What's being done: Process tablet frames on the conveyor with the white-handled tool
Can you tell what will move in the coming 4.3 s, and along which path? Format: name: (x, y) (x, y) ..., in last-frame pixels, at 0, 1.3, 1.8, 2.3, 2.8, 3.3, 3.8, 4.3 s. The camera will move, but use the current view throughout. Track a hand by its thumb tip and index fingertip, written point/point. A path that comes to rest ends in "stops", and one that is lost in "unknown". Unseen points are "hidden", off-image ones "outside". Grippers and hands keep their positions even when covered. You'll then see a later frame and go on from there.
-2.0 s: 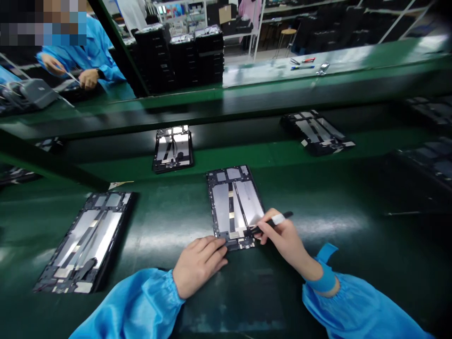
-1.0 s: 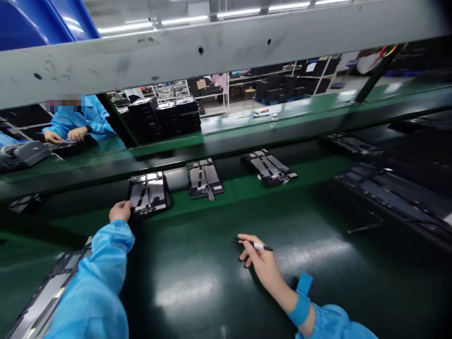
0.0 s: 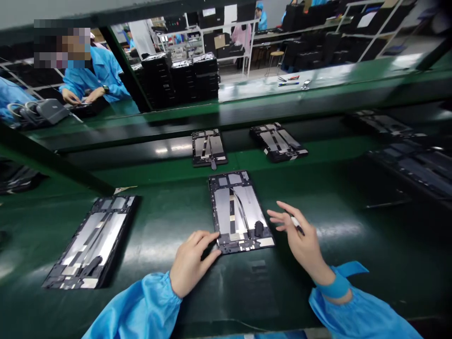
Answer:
black tweezers with white grip: (295, 222) (245, 248) (242, 254) (244, 251) (265, 257) (274, 251) (259, 262) (268, 256)
left hand: (219, 248)/(221, 233) (229, 251)/(228, 253) (216, 260)/(227, 249) (217, 260)/(230, 251) (218, 259)/(230, 250) (216, 258)/(230, 250) (216, 260)/(227, 252) (236, 296)/(247, 288)
right hand: (279, 216)/(272, 204) (235, 247)/(228, 241) (240, 248)/(225, 241) (239, 247)/(227, 239) (248, 252)/(243, 249) (257, 246)/(254, 250) (244, 260)/(235, 258) (252, 260)/(252, 265)

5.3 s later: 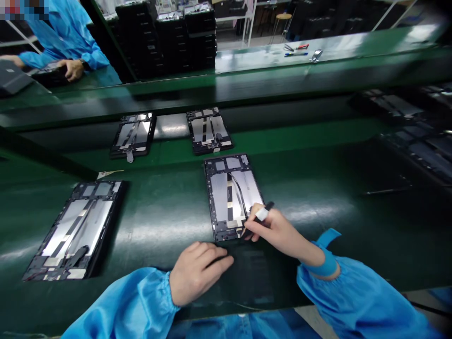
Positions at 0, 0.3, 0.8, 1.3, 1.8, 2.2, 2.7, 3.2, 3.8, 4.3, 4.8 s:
black tweezers with white grip: (260, 216) (239, 206) (237, 208) (237, 207) (250, 206) (256, 214) (254, 213) (263, 211) (268, 212) (257, 207) (272, 196)
open black and silver tablet frame: (234, 195) (234, 195) (234, 195) (234, 195) (234, 195) (234, 195) (234, 195) (234, 195) (226, 128) (214, 121) (214, 121)
open black and silver tablet frame: (209, 130) (209, 130) (209, 130) (209, 130) (209, 130) (209, 130) (209, 130) (209, 130) (209, 130) (220, 156) (230, 179)
left hand: (223, 265)/(233, 258) (216, 246)/(222, 242) (216, 246)/(221, 242) (216, 246)/(221, 241) (211, 249)/(224, 241) (213, 247)/(224, 240) (212, 247)/(226, 238) (214, 246)/(227, 239) (229, 154)/(228, 149) unknown
right hand: (241, 225)/(248, 228) (221, 217)/(231, 218) (222, 218)/(229, 220) (224, 218)/(229, 219) (234, 213)/(239, 218) (241, 217)/(245, 224) (238, 218)/(244, 224) (245, 211)/(250, 219) (253, 207)/(250, 207) (242, 204)/(238, 204) (262, 189)/(252, 186)

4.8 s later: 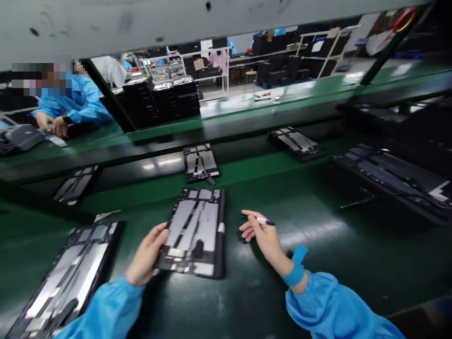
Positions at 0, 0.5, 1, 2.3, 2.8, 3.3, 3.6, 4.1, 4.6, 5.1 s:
black tweezers with white grip: (260, 220) (281, 238) (234, 264) (258, 265) (255, 272) (265, 271) (274, 267) (256, 281) (261, 269) (230, 234)
open black and silver tablet frame: (215, 210) (229, 227) (229, 223) stops
right hand: (249, 215)/(242, 212) (271, 233)/(263, 226) (224, 262)/(218, 264) (245, 260)/(231, 253) (244, 270)/(238, 271) (249, 273)/(243, 269) (258, 269)/(257, 271) (244, 293)/(249, 294) (244, 279)/(251, 285) (213, 250)/(224, 249)

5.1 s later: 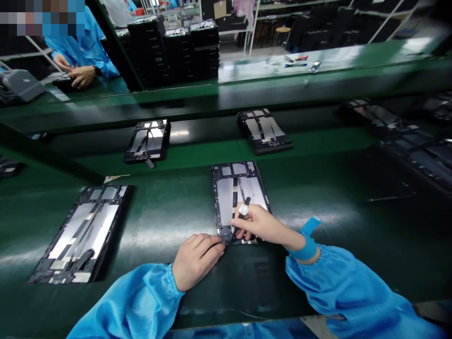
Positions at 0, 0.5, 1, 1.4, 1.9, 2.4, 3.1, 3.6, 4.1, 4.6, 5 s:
black tweezers with white grip: (243, 211) (242, 213) (242, 213) (242, 213) (259, 217) (259, 217) (260, 217) (229, 208) (245, 161) (252, 169) (288, 235)
open black and silver tablet frame: (241, 200) (241, 200) (241, 200) (241, 200) (241, 200) (241, 200) (241, 200) (195, 210) (142, 135) (132, 136) (132, 136)
open black and silver tablet frame: (264, 130) (264, 130) (264, 130) (264, 130) (264, 130) (264, 130) (264, 130) (264, 130) (264, 130) (217, 160) (238, 203)
left hand: (221, 251)/(225, 247) (221, 251)/(225, 247) (221, 251)/(225, 246) (218, 252)/(229, 245) (217, 251)/(228, 245) (217, 250)/(232, 243) (223, 249)/(234, 243) (214, 249)/(218, 236) (169, 158)/(165, 151) (197, 180)/(195, 168) (216, 248)/(214, 223)
right hand: (224, 224)/(234, 224) (225, 226)/(234, 225) (225, 225)/(235, 225) (227, 226)/(234, 226) (244, 224)/(248, 230) (243, 224)/(247, 229) (247, 222)/(252, 228) (220, 207)/(220, 212) (239, 156)/(235, 153) (242, 166)/(243, 161) (271, 240)/(272, 227)

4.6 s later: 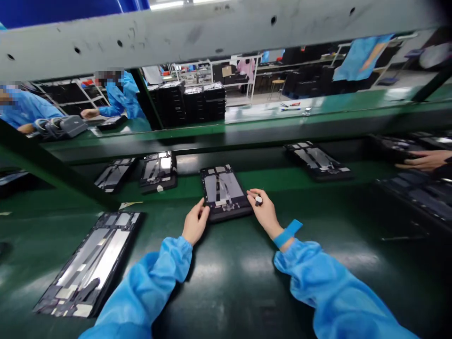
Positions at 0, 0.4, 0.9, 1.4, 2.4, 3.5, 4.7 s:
black tweezers with white grip: (258, 200) (299, 276) (254, 282) (249, 287) (274, 283) (282, 289) (268, 301)
open black and silver tablet frame: (225, 191) (244, 235) stops
left hand: (205, 209)/(204, 197) (222, 286)/(220, 256) (233, 279)/(232, 280) (217, 291)/(230, 277) (222, 292)/(234, 281) stops
right hand: (248, 196)/(248, 192) (281, 281)/(282, 265) (240, 274)/(235, 277) (246, 278)/(231, 276) (255, 280)/(246, 271) (261, 281)/(253, 279) (252, 296)/(240, 292)

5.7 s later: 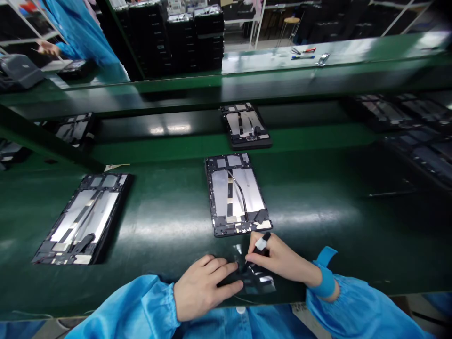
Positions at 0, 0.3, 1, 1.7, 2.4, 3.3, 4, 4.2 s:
black tweezers with white grip: (260, 245) (252, 207) (237, 203) (238, 202) (256, 208) (255, 208) (316, 197) (283, 194)
open black and silver tablet frame: (237, 193) (237, 193) (237, 193) (237, 193) (237, 193) (237, 193) (255, 164) (242, 118)
left hand: (230, 289)/(243, 283) (216, 248)/(223, 242) (215, 242)/(221, 237) (210, 243)/(224, 235) (214, 240)/(224, 235) (221, 240)/(232, 230) (245, 198)/(248, 190) (236, 142)/(234, 137)
right hand: (245, 252)/(253, 256) (234, 217)/(243, 218) (221, 216)/(229, 216) (222, 215)/(230, 215) (239, 215)/(245, 217) (238, 215)/(245, 219) (298, 186)/(297, 191) (270, 188)/(264, 190)

